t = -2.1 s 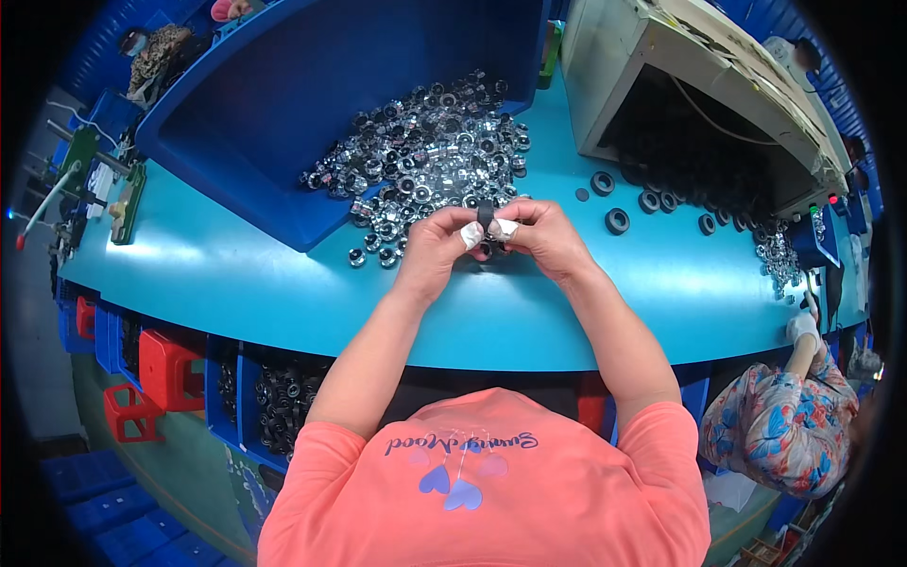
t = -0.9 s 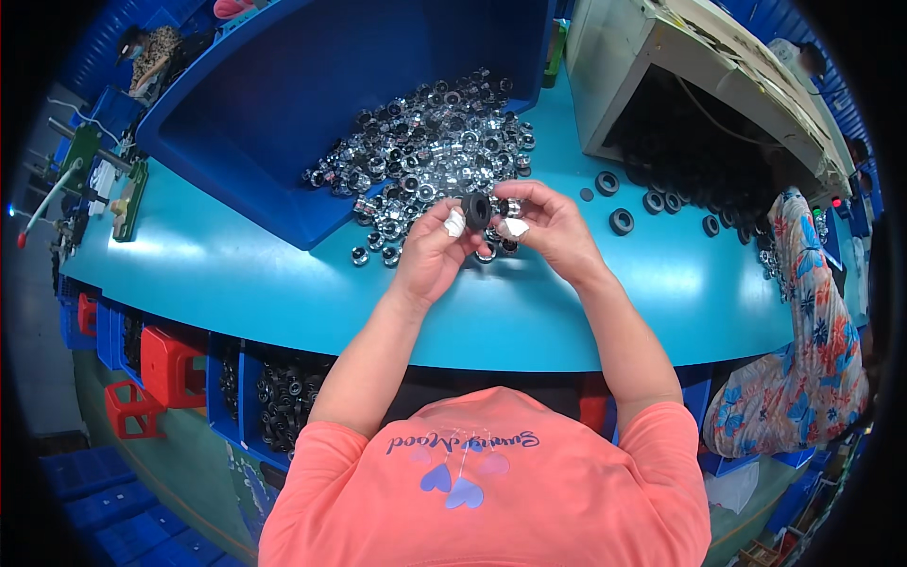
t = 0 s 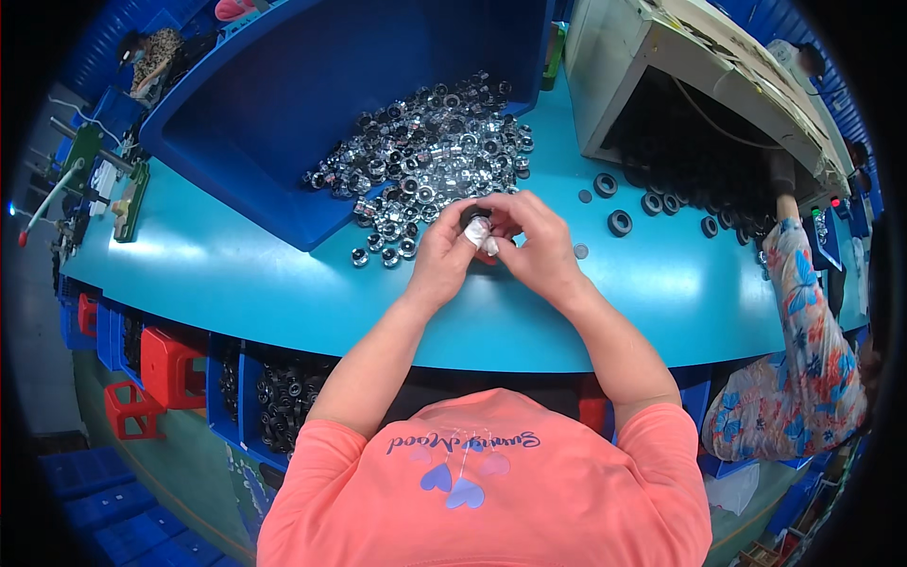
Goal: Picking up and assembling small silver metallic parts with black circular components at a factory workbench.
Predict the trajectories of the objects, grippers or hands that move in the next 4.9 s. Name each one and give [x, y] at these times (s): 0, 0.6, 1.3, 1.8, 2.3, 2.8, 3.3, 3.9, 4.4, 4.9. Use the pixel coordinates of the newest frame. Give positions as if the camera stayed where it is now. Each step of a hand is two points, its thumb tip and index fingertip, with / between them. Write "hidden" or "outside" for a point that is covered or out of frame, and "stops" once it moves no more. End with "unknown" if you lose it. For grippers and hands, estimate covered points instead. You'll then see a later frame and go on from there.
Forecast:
left hand: [482, 222]/[486, 204] [480, 223]/[484, 204] [478, 224]/[480, 191] [488, 245]/[489, 197] [486, 242]/[486, 197] [499, 244]/[495, 203] [485, 235]/[478, 207] [498, 246]/[488, 207] stops
right hand: [493, 235]/[488, 202] [492, 232]/[485, 223] [496, 225]/[486, 214] [491, 227]/[490, 215] [489, 225]/[488, 216] [497, 226]/[491, 217] [493, 217]/[488, 201] [503, 210]/[489, 203] [503, 211]/[492, 194] [501, 212]/[488, 201]

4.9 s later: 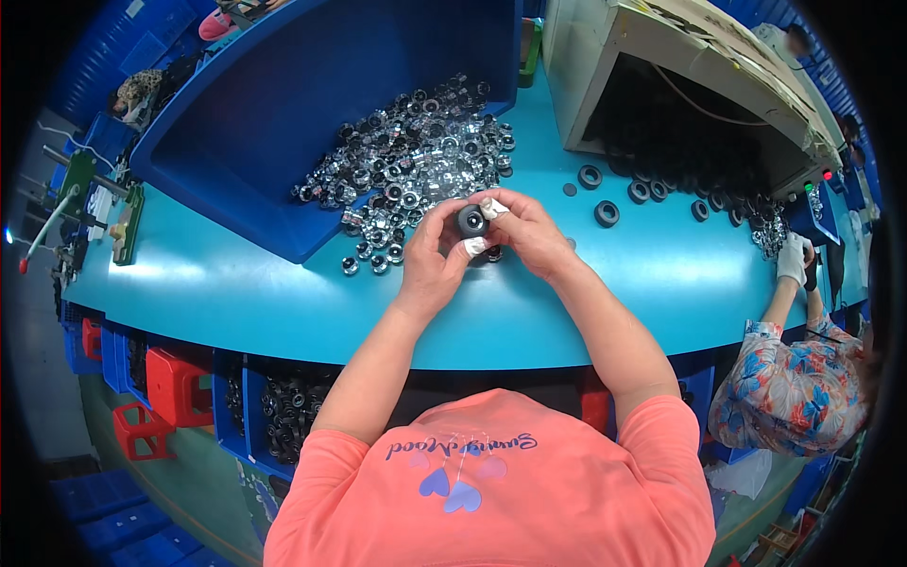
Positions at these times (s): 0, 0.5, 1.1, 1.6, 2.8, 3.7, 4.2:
black rubber toy tire: [472, 221] [476, 230] [457, 226] [464, 231] [507, 228] [455, 216] [455, 224]
silver spoked wheel hub: [473, 220] [486, 230] [457, 226] [464, 233] hidden hidden [511, 219]
left hand: [477, 242]/[464, 205] [475, 249]/[474, 212] [457, 241]/[454, 208] [470, 250]/[462, 214] [446, 270]/[452, 235] [437, 218]/[452, 189] [428, 217]/[448, 210]
right hand: [482, 212]/[469, 203] [486, 229]/[469, 217] [481, 232]/[465, 218] [471, 241]/[473, 229] [515, 253]/[508, 207] [501, 263]/[498, 239] [505, 235]/[507, 214]

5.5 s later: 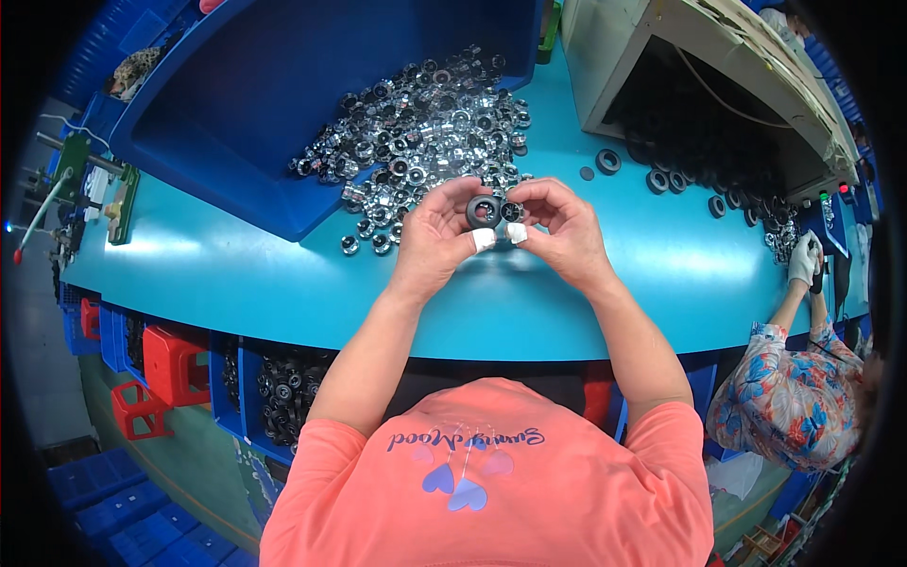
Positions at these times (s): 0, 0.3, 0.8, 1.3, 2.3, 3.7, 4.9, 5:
silver spoked wheel hub: [510, 211] [512, 212] [509, 210] [505, 216] [493, 211] [482, 216] [493, 217] [495, 217]
left hand: [495, 238]/[478, 182] [489, 239]/[486, 187] [486, 238]/[487, 185] [495, 235]/[494, 189] [492, 214]/[497, 187] [474, 214]/[487, 190] [509, 240]/[501, 194] [510, 241]/[503, 195]
right hand: [512, 232]/[512, 199] [512, 232]/[510, 198] [511, 226]/[511, 192] [513, 230]/[510, 204] [503, 225]/[498, 199] [498, 231]/[491, 204] [510, 216]/[495, 192] [511, 217]/[496, 192]

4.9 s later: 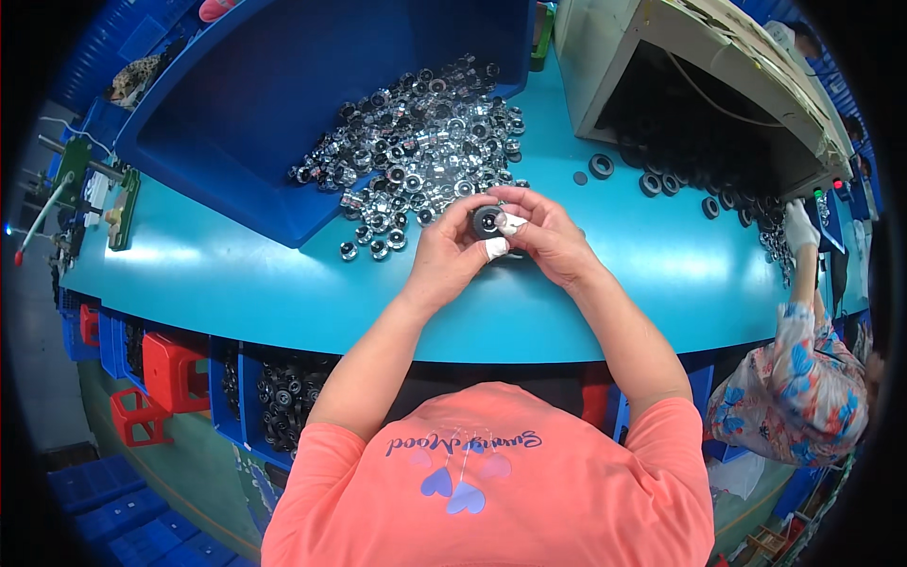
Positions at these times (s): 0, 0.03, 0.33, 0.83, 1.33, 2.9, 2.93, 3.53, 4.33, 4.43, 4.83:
left hand: [503, 244]/[495, 199] [505, 245]/[497, 200] [505, 246]/[499, 200] [485, 228]/[501, 208] [480, 227]/[498, 207] [507, 248]/[497, 199] [507, 248]/[496, 200] [510, 257]/[493, 216] [481, 243]/[479, 214] [482, 244]/[479, 215] [491, 248]/[483, 207]
right hand: [504, 220]/[490, 197] [505, 221]/[490, 197] [508, 218]/[493, 192] [500, 237]/[490, 192] [496, 240]/[488, 222] [510, 201]/[493, 214] [509, 202]/[493, 216] [532, 187]/[522, 184] [494, 240]/[492, 225] [494, 238]/[491, 225] [502, 220]/[490, 218]

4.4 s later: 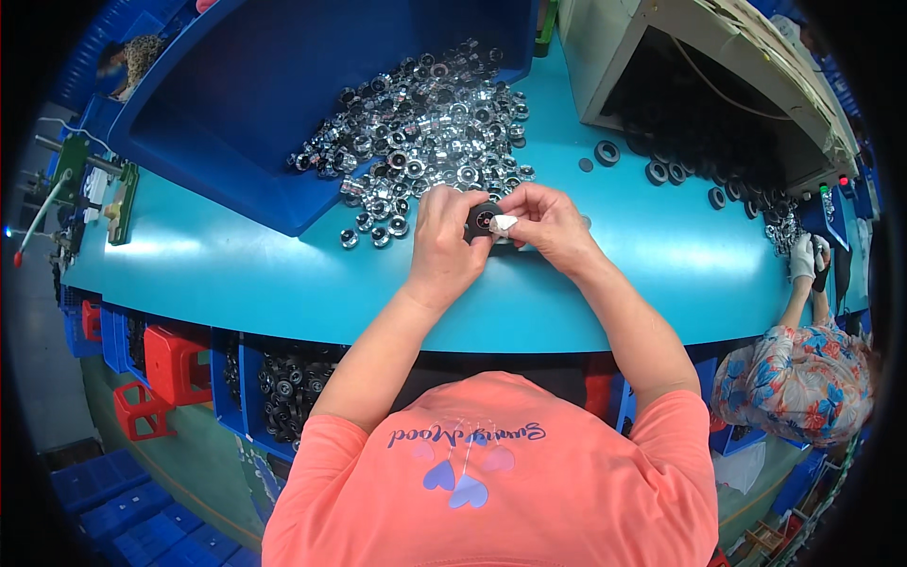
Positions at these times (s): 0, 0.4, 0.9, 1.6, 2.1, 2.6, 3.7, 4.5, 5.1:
left hand: [486, 231]/[483, 201] [494, 235]/[487, 193] [500, 227]/[497, 188] [487, 219]/[492, 196] [509, 238]/[503, 194] [504, 233]/[493, 188] [490, 228]/[487, 179] [473, 209]/[487, 186] [472, 210]/[485, 199]
right hand: [498, 225]/[495, 212] [507, 207]/[494, 204] [508, 209]/[498, 202] [505, 218]/[492, 210] [508, 205]/[497, 206] [512, 199]/[496, 206] [509, 198]/[499, 198] [502, 206]/[490, 208] [495, 217]/[487, 209]

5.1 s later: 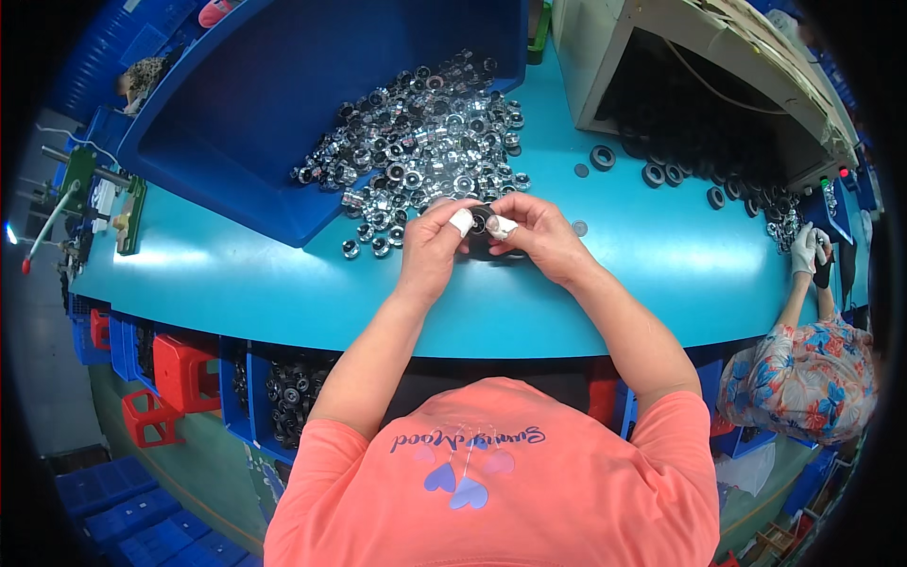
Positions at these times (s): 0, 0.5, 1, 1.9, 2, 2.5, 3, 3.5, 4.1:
black rubber toy tire: [479, 221] [484, 220] [484, 216] [486, 224] [485, 224] [485, 216] [497, 212] [767, 243] [772, 265]
silver spoked wheel hub: [479, 223] [485, 221] [484, 216] [487, 218] [487, 218] [489, 219] [497, 210] [767, 243] [772, 265]
left hand: [469, 218]/[482, 207] [473, 216]/[487, 206] [500, 240]/[489, 196] [485, 242]/[490, 202] [490, 244]/[492, 204] [482, 224]/[489, 192] [464, 217]/[482, 185] [614, 386]/[636, 371] [597, 403]/[611, 397]
right hand: [491, 225]/[484, 217] [493, 220]/[487, 216] [499, 205]/[488, 212] [505, 232]/[501, 219] [504, 232]/[504, 221] [498, 228]/[501, 214] [507, 235]/[507, 189] [750, 248]/[772, 240] [758, 264]/[777, 264]

